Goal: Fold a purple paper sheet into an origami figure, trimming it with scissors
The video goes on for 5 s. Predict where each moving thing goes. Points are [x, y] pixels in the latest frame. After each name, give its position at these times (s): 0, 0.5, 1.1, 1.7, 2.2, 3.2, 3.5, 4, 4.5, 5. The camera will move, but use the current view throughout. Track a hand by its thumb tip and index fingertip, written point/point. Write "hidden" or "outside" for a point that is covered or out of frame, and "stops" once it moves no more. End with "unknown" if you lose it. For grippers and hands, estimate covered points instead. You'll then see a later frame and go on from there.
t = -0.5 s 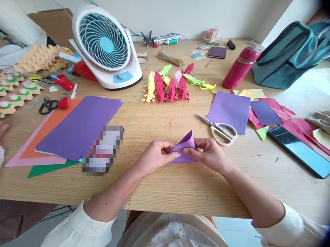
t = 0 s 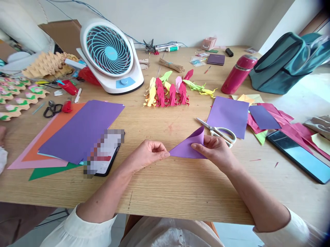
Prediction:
folded purple paper triangle: [189, 147] [187, 151] [185, 153] [184, 153] [185, 154] [188, 164] [187, 163] [186, 168] [184, 169] [178, 171]
left hand: [172, 155]/[163, 159] [188, 157]/[182, 156] [182, 157]/[173, 158] [184, 153]/[180, 154] [178, 153]/[173, 158] [179, 179]/[186, 173] [185, 197]/[187, 176] [195, 209]/[188, 174] [188, 209]/[185, 172] [176, 199]/[176, 170]
right hand: [191, 145]/[190, 148] [184, 152]/[185, 155] [185, 154]/[191, 155] [183, 156]/[191, 156] [185, 153]/[194, 156] [195, 180]/[186, 171] [195, 181]/[186, 171] [197, 185]/[185, 174] [196, 188]/[183, 177] [202, 162]/[193, 157]

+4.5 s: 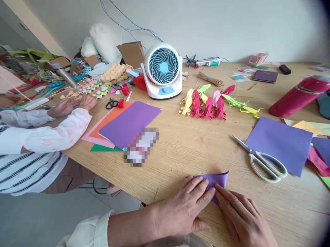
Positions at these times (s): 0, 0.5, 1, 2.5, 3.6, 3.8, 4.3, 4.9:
folded purple paper triangle: [212, 184] [205, 183] [201, 182] [201, 183] [218, 167] [215, 161] [211, 165] [209, 167]
left hand: [213, 228]/[213, 188] [200, 212]/[202, 182] [206, 210]/[205, 185] [209, 229]/[210, 184] [219, 173]/[213, 168] [220, 163]/[211, 160] [218, 162]/[212, 164] [216, 161]/[211, 163]
right hand: [225, 210]/[212, 192] [238, 183]/[226, 175] [221, 188]/[217, 190] [231, 208]/[223, 206] [220, 168]/[220, 174] [217, 162]/[220, 169] [213, 166]/[216, 171] [214, 163]/[214, 169]

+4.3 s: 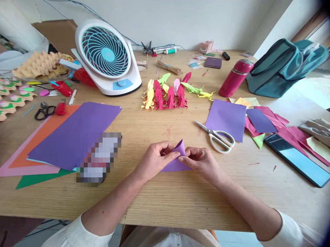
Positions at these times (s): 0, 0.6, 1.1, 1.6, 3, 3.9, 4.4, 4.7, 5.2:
folded purple paper triangle: [177, 158] [176, 161] [176, 161] [176, 160] [180, 165] [181, 166] [182, 167] [181, 169] [178, 166]
left hand: [182, 154]/[178, 157] [181, 153]/[178, 156] [180, 154]/[177, 156] [180, 156]/[174, 160] [182, 159]/[175, 164] [182, 161]/[174, 165] [182, 163]/[174, 166] [183, 162]/[174, 167] [181, 158]/[173, 162]
right hand: [178, 160]/[183, 163] [179, 157]/[181, 161] [178, 160]/[183, 161] [178, 161]/[184, 161] [181, 158]/[184, 158] [182, 157]/[187, 158] [184, 153]/[189, 156] [190, 146]/[191, 149] [186, 149]/[186, 158]

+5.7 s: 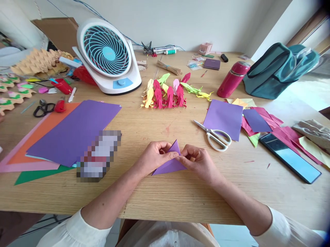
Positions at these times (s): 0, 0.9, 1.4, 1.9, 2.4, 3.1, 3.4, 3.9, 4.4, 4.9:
folded purple paper triangle: [172, 161] [168, 165] [181, 148] [187, 169] [186, 168] [183, 167] [183, 169] [180, 168] [177, 169] [180, 170]
left hand: [179, 154]/[175, 156] [170, 139]/[170, 146] [169, 147]/[169, 147] [176, 164]/[176, 167] [181, 192]/[186, 171] [168, 173]/[172, 159] [165, 167]/[171, 163] [163, 178]/[169, 167] [169, 188]/[173, 173] [182, 191]/[174, 167]
right hand: [176, 157]/[182, 163] [172, 161]/[181, 166] [186, 145]/[193, 154] [194, 183]/[186, 174] [192, 183]/[185, 171] [192, 182]/[187, 170] [192, 182]/[187, 169] [183, 180]/[178, 170] stops

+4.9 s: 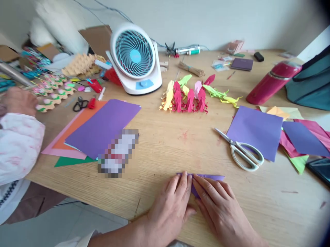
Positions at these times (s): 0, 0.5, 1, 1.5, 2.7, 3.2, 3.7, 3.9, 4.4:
folded purple paper triangle: [196, 183] [195, 181] [199, 185] [201, 186] [201, 185] [198, 182] [203, 185] [204, 186] [205, 188]
left hand: [195, 206]/[189, 177] [192, 193]/[189, 177] [203, 213]/[193, 177] [207, 216]/[198, 179] [203, 217]/[194, 179] [198, 209]/[193, 180] [192, 204]/[190, 177] [192, 204]/[189, 176] [196, 207]/[192, 177]

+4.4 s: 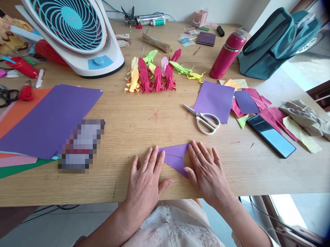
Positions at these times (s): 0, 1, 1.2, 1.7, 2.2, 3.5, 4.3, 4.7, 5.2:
folded purple paper triangle: [175, 157] [175, 156] [175, 159] [178, 151] [166, 140] [169, 138] [181, 127] stops
left hand: [170, 174]/[164, 151] [169, 176]/[167, 153] [167, 157]/[165, 147] [176, 151]/[174, 146] [174, 132]/[169, 134] [171, 135]/[162, 137] [166, 131]/[160, 136] [166, 131]/[161, 136] [163, 129]/[159, 134]
right hand: [185, 167]/[189, 144] [194, 200]/[188, 176] [201, 187]/[195, 169] [200, 155]/[194, 148] [168, 138]/[183, 143] [171, 134]/[179, 141] [187, 120]/[189, 131] [182, 125]/[183, 130] [183, 126]/[185, 131]

